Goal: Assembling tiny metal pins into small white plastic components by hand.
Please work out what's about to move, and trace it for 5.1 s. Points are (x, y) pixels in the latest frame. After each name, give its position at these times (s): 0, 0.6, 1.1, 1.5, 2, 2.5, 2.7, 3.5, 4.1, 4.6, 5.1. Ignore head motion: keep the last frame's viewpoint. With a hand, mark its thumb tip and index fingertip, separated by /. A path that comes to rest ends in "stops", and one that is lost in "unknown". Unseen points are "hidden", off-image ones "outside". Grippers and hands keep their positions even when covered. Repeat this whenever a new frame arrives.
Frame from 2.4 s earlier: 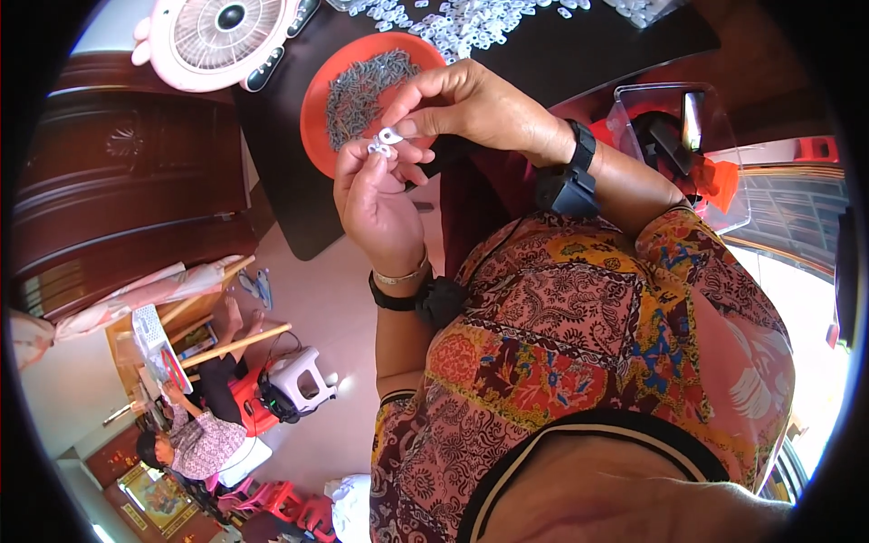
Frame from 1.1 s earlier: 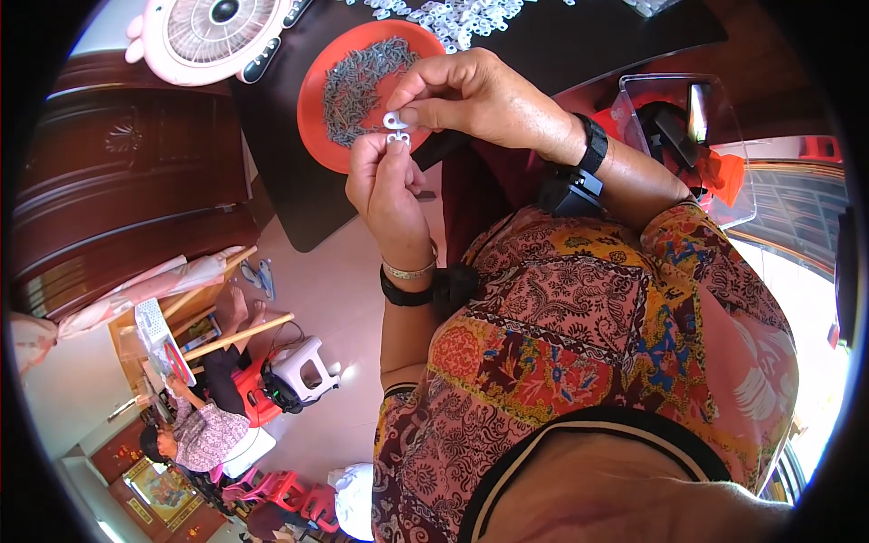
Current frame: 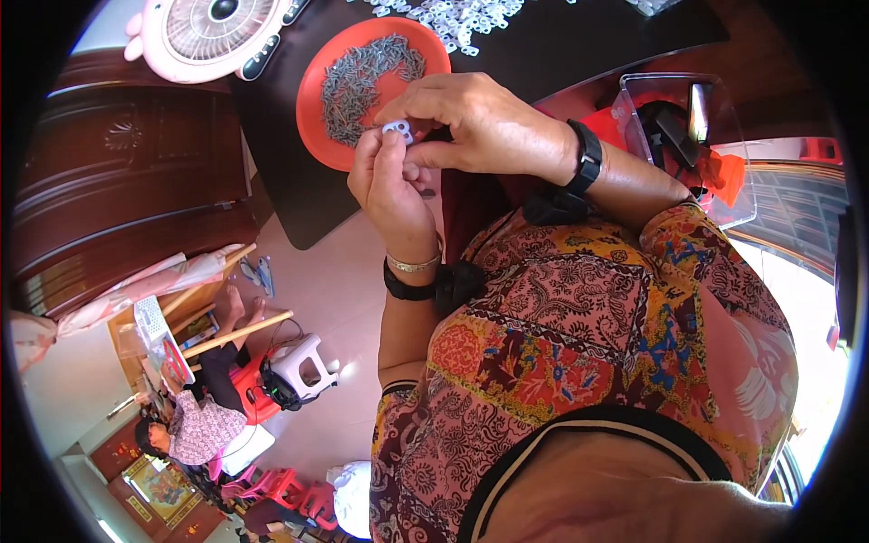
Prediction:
small white plastic base piece: (398, 136) (404, 140) (401, 117) hidden hidden hidden hidden hidden hidden hidden hidden
small white plastic base piece: hidden hidden hidden hidden hidden hidden hidden hidden (393, 152) (374, 142) (391, 135)
tiny metal pin: hidden hidden hidden hidden hidden hidden hidden hidden hidden (370, 91) (389, 125)
left hand: (385, 133)/(407, 139) (382, 139)/(407, 158) (371, 147)/(406, 154) (368, 150)/(400, 142) (377, 147)/(410, 145) (382, 145)/(414, 143) (385, 144)/(419, 140) (417, 140)/(438, 140) (388, 151)/(407, 157) (370, 143)/(386, 152) (384, 139)/(401, 152)
right hand: (413, 151)/(394, 125) (410, 161)/(400, 136) (416, 120)/(407, 97) unknown

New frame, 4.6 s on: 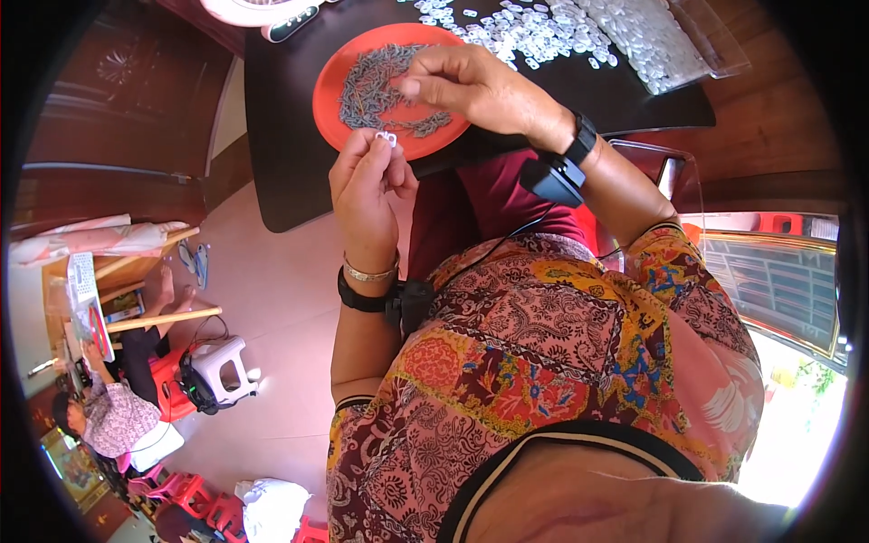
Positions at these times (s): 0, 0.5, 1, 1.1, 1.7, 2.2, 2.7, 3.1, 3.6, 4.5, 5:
small white plastic base piece: (386, 138) (404, 137) (419, 144) (421, 144) (416, 141) (391, 143) (366, 147) (345, 160) (369, 134) (403, 104) (408, 121)
tiny metal pin: (395, 90) (408, 126) (412, 132) (412, 132) hidden hidden (362, 139) (341, 152) (367, 124) (404, 94) (411, 112)
small white plastic cover piece: hidden hidden hidden hidden hidden hidden hidden hidden (446, 2) (433, 82) (421, 95)
left hand: (382, 138)/(395, 151) (397, 138)/(409, 155) (415, 144)/(416, 166) (417, 145)/(419, 167) (412, 142)/(416, 163) (426, 145)/(429, 161) (353, 150)/(372, 160) (337, 162)/(356, 171) (361, 135)/(381, 146) (393, 103)/(410, 118) (401, 121)/(408, 138)
right hand: (407, 92)/(419, 102) (418, 116)/(419, 126) (426, 132)/(435, 132) (427, 135)/(436, 134) (424, 129)/(431, 134) (432, 141)/(437, 138) outside outside outside (444, 85)/(423, 72) (431, 95)/(415, 90)

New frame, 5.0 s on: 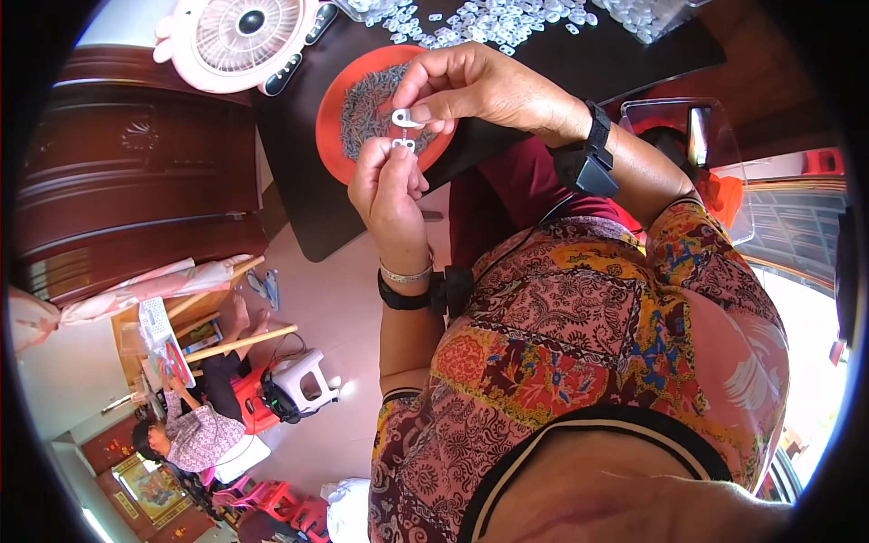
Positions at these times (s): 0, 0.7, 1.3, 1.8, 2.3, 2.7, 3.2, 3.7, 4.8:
small white plastic base piece: (403, 144) (407, 147) (411, 149) (416, 147) (412, 144) (415, 145) (413, 149) (410, 148) (426, 158)
small white plastic cover piece: (406, 118) (412, 123) (414, 129) (411, 138) (412, 137) (413, 140) (409, 139) (410, 142) (426, 155)
left hand: (397, 145)/(408, 159) (402, 150)/(413, 163) (404, 153)/(415, 166) (408, 150)/(419, 164) (410, 149)/(425, 165) (414, 151)/(427, 165) (409, 155)/(423, 165) (407, 154)/(424, 165) (402, 156)/(427, 157)
right hand: (415, 115)/(400, 115) (418, 120)/(405, 119) (422, 124)/(409, 123) (421, 137)/(409, 132) (426, 152)/(409, 139) (425, 144)/(410, 136) (426, 137)/(411, 132) (424, 155)/(411, 139) (428, 176)/(416, 149)

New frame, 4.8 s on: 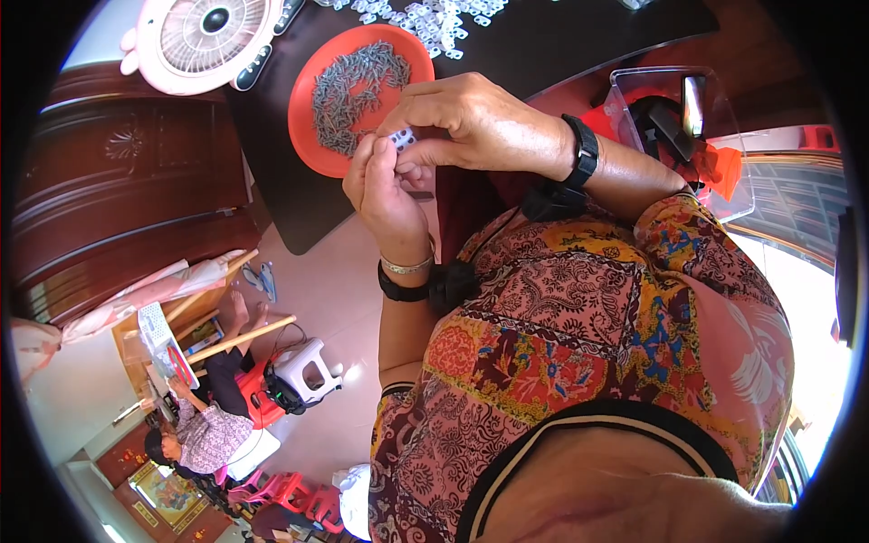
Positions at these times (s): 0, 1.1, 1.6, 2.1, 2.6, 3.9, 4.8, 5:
small white plastic base piece: hidden hidden hidden hidden (376, 136) (402, 152) (377, 163) (354, 164)
left hand: (377, 140)/(404, 139) (386, 141)/(412, 150) (390, 147)/(412, 156) (388, 142)/(416, 151) (374, 142)/(396, 114) (391, 154)/(408, 160) (371, 165)/(384, 173) (349, 168)/(362, 170)

